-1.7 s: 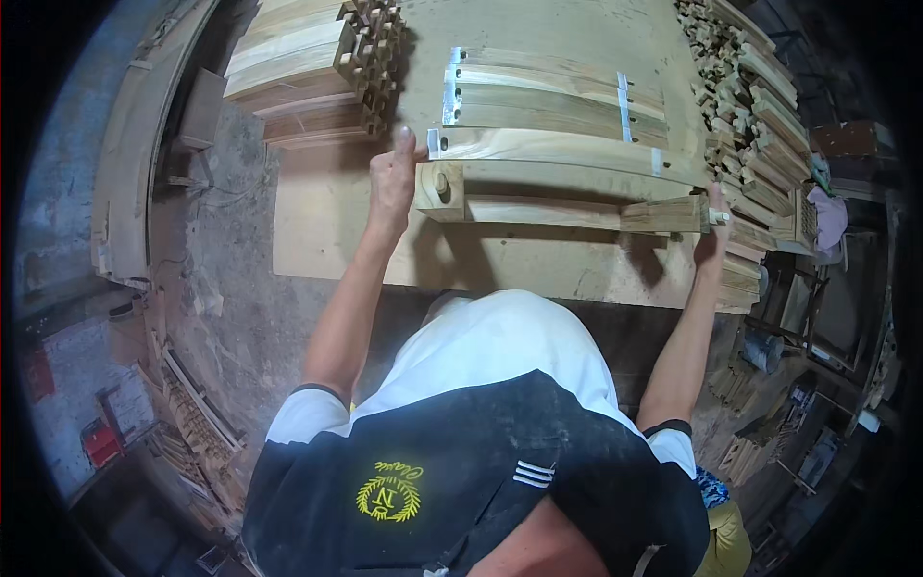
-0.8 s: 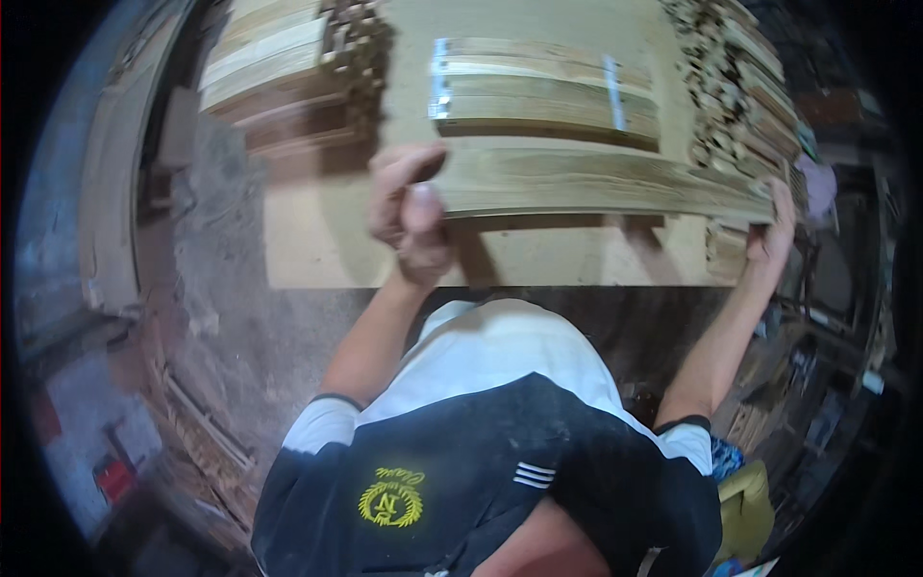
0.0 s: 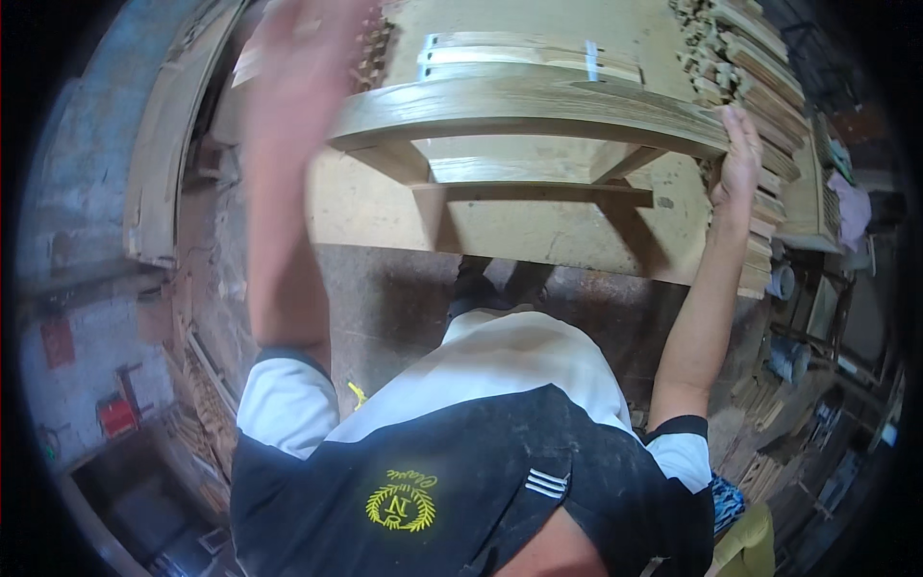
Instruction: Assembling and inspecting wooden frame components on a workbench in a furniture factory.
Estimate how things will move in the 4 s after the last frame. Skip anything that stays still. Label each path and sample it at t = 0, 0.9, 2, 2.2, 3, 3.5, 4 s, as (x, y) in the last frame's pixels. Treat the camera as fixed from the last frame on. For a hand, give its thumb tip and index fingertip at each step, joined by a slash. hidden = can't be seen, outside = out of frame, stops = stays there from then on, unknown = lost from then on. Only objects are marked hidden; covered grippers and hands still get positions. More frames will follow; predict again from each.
wooden frame assembly: (522, 170) (539, 6) outside stops
long mortised wooden rail: (534, 107) (555, 46) hidden hidden outside stops
long mortised wooden rail: (521, 100) (521, 100) (521, 156) (521, 156) (560, 138) stops
long mortised wooden rail: (521, 81) (521, 81) (523, 137) stops
narrow tenoned wooden crosspiece: hidden hidden hidden hidden hidden (774, 194) (752, 201)
left hand: (401, 21)/(403, 1) (471, 29)/outside (402, 130)/(407, 132) (376, 135)/(374, 131) (461, 111)/(448, 75) (492, 159)/(483, 123) (695, 192)/(727, 170)
right hand: (725, 110)/(719, 109) (729, 56)/(740, 47) (639, 155)/(649, 166) (657, 171)/(667, 174) (759, 143)/(774, 169) (759, 243)/(755, 216) (748, 251)/(709, 219)

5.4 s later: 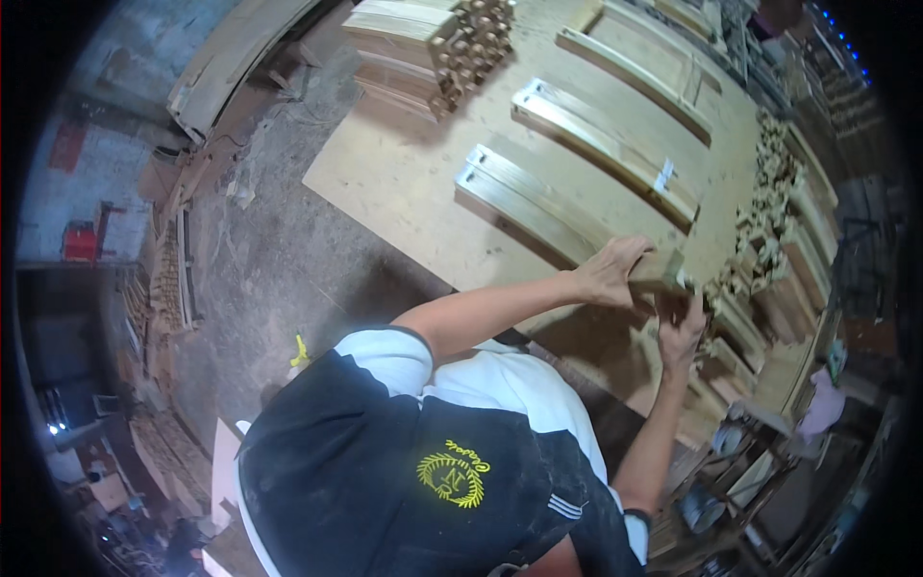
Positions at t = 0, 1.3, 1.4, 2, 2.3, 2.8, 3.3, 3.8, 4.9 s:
long mortised wooden rail: (548, 202) (548, 202) (548, 202) (548, 202) (548, 202) (548, 202) (548, 202) (583, 226) (582, 201)
wide tenoned wooden crosspiece: hidden (417, 125) (428, 122) (500, 156) (495, 181) (465, 156) stops
left hand: (645, 313)/(657, 244) (404, 190)/(407, 164) (416, 189)/(415, 162) (425, 162)/(420, 129) (427, 155)/(429, 129) (515, 192)/(513, 152) (438, 139)/(453, 119) (489, 131)/(474, 170) (435, 100)/(462, 78)
right hand: (660, 300)/(678, 281) (451, 177)/(469, 158) (446, 172)/(468, 152) (521, 201)/(541, 170) (532, 205)/(534, 176) (454, 135)/(463, 132) (474, 151)/(494, 120) (686, 319)/(680, 317) (761, 330)/(763, 306)

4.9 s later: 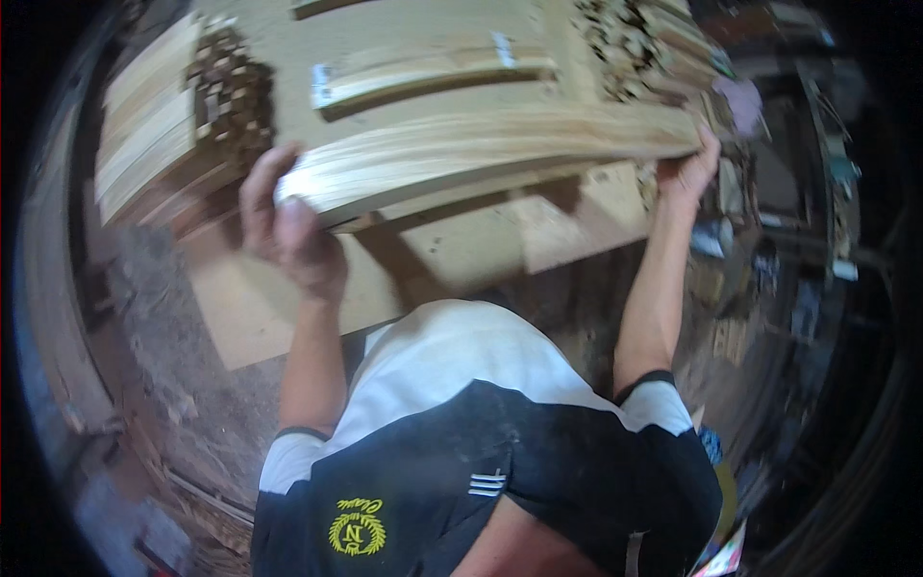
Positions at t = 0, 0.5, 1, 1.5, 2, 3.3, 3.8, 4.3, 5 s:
long mortised wooden rail: (469, 199) (469, 199) (469, 199) (466, 97) (463, 6) outside stops
long mortised wooden rail: (498, 146) (521, 128) (520, 111) (530, 199) (477, 54) outside stops
long mortised wooden rail: (430, 78) (430, 78) (430, 78) (430, 78) hidden (450, 187) (466, 155) (449, 155) (449, 155)
long mortised wooden rail: (425, 58) (425, 58) (425, 58) (425, 58) (425, 58) (425, 58) (457, 129) (442, 127) (442, 127)
narrow tenoned wooden crosspiece: (596, 162) (596, 162) (596, 162) (579, 81) (561, 22) outside stops
wide tenoned wooden crosspiece: (353, 203) (353, 203) (353, 203) (318, 108) (299, 43) outside stops
left hand: (295, 200)/(286, 142) (276, 198)/(269, 142) (507, 91)/(455, 63) (537, 257)/(489, 232) (433, 65)/(424, 26) (319, 202)/(314, 207) (319, 124)/(317, 153) (469, 177)/(453, 109) (604, 90)/(570, 44)
right hand: (705, 131)/(690, 108) (686, 114)/(680, 110) (678, 113)/(668, 112) (688, 185)/(670, 158) (694, 122)/(683, 89) (561, 176)/(563, 171) (571, 118)/(573, 132) (646, 120)/(640, 130) (566, 129)/(564, 111)

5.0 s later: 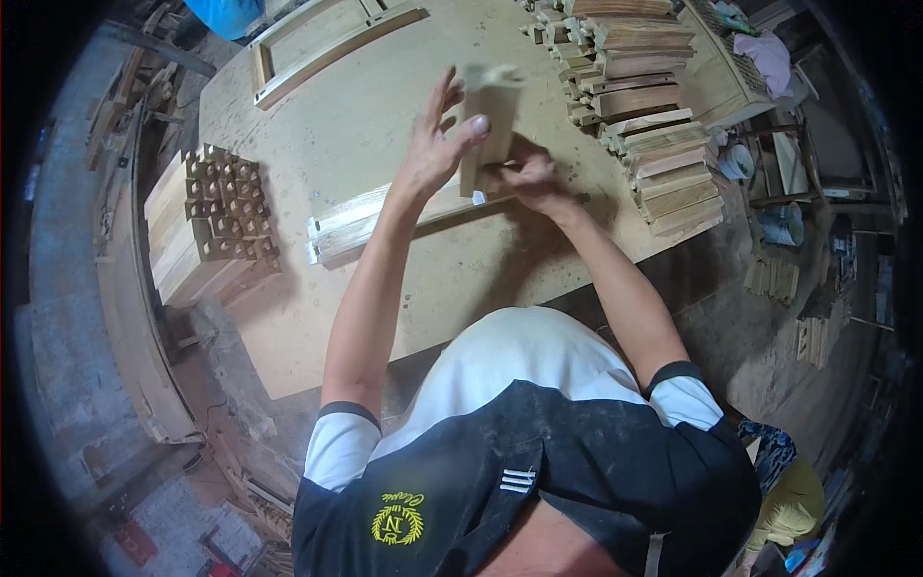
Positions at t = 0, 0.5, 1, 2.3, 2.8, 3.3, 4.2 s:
narrow tenoned wooden crosspiece: (487, 133) (479, 153) (491, 141) (485, 169) stops
wide tenoned wooden crosspiece: hidden hidden hidden (288, 319) (337, 299) (336, 278) (279, 215)
left hand: (483, 121)/(453, 81) (487, 136)/(471, 126) (521, 138)/(489, 120) (303, 342)/(303, 328) (316, 285)/(299, 264) (293, 251)/(306, 236) (259, 184)/(264, 181)
right hand: (492, 166)/(491, 145) (494, 187)/(488, 161) (512, 178)/(502, 162) (414, 270)/(408, 254) (326, 297)/(330, 285) (345, 307)/(345, 260) (317, 238)/(296, 201)

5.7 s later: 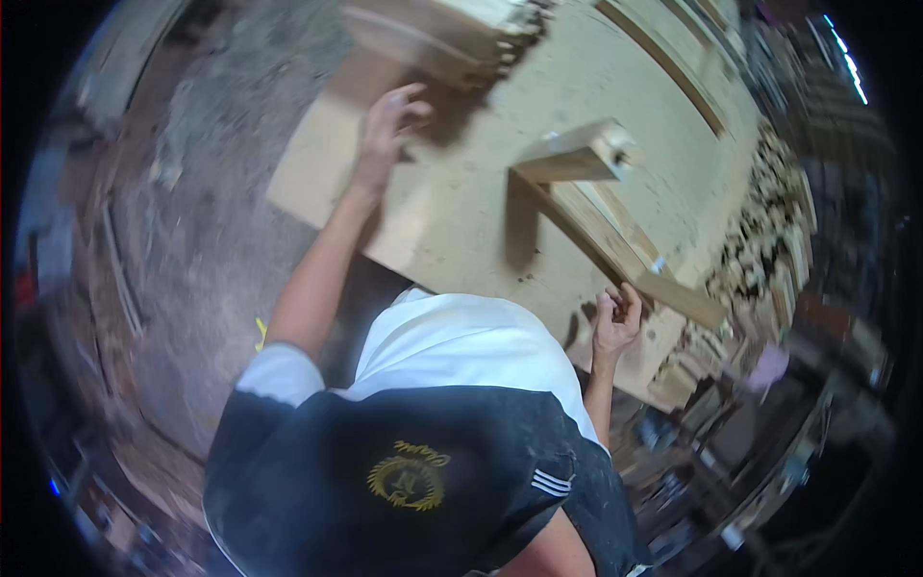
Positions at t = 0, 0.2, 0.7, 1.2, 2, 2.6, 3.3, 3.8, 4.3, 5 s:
long mortised wooden rail: (581, 234) (581, 234) (581, 234) (581, 234) (581, 234) (581, 234) (581, 234) (621, 231) (716, 74) (766, 169)
long mortised wooden rail: (613, 216) (613, 216) (678, 199) (742, 268) (759, 341) (741, 322) (731, 293) (597, 347) (696, 143) (722, 184)
narrow tenoned wooden crosspiece: (682, 300) (682, 300) (682, 300) (682, 300) (682, 300) (691, 291) (691, 294) (666, 334) (739, 148) (759, 197)
wide tenoned wooden crosspiece: (574, 156) (574, 156) (574, 156) (574, 156) (574, 156) (574, 156) (574, 156) (540, 204) (673, 47) (721, 132)
left hand: (403, 98)/(428, 91) (461, 106)/(476, 118) (555, 48)/(570, 75) (617, 71)/(638, 72) (688, 143)/(687, 79) (705, 294)/(711, 251) (742, 267)/(713, 208) (599, 374)/(582, 328) (695, 194)/(692, 167) (615, 305)/(633, 287)
right hand: (606, 295)/(624, 284) (668, 329)/(668, 324) (728, 291)/(720, 275) (763, 353)/(768, 338) (746, 332)/(758, 314) (676, 277)/(707, 273) (672, 272)/(705, 265) (608, 329)/(647, 319) (603, 340)/(633, 342) (593, 325)/(624, 327)

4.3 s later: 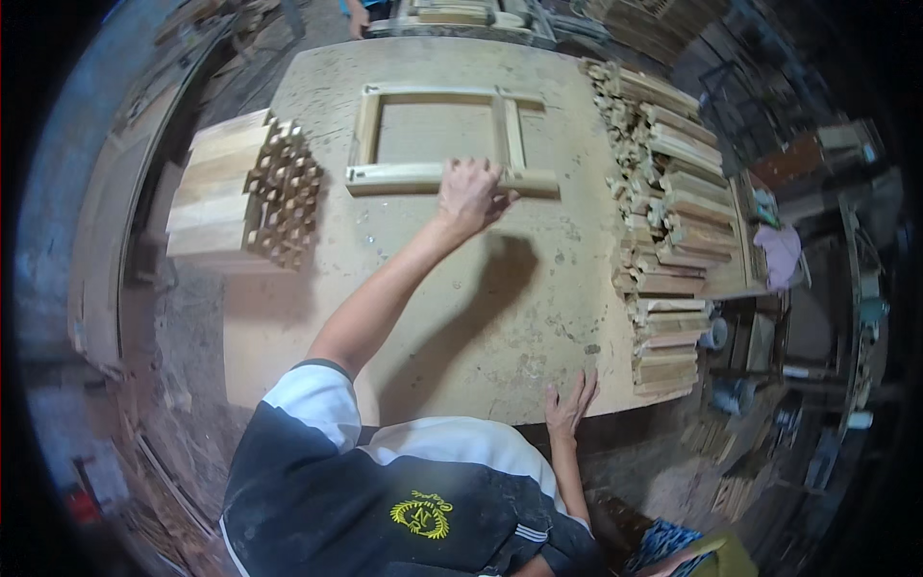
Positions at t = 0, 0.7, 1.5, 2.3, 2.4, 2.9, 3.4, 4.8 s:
long mortised wooden rail: (450, 92) (536, 127) stops
long mortised wooden rail: (450, 179) (513, 184) stops
narrow tenoned wooden crosspiece: (509, 134) (569, 153) stops
wide tenoned wooden crosspiece: (366, 130) (436, 159) stops
left hand: (515, 208)/(496, 188) (528, 352)/(538, 325) (549, 362)/(562, 354) outside outside outside outside (593, 540)/(590, 526)
right hand: (549, 385)/(583, 369) (530, 379)/(563, 362) (495, 484)/(491, 485) outside outside outside outside outside

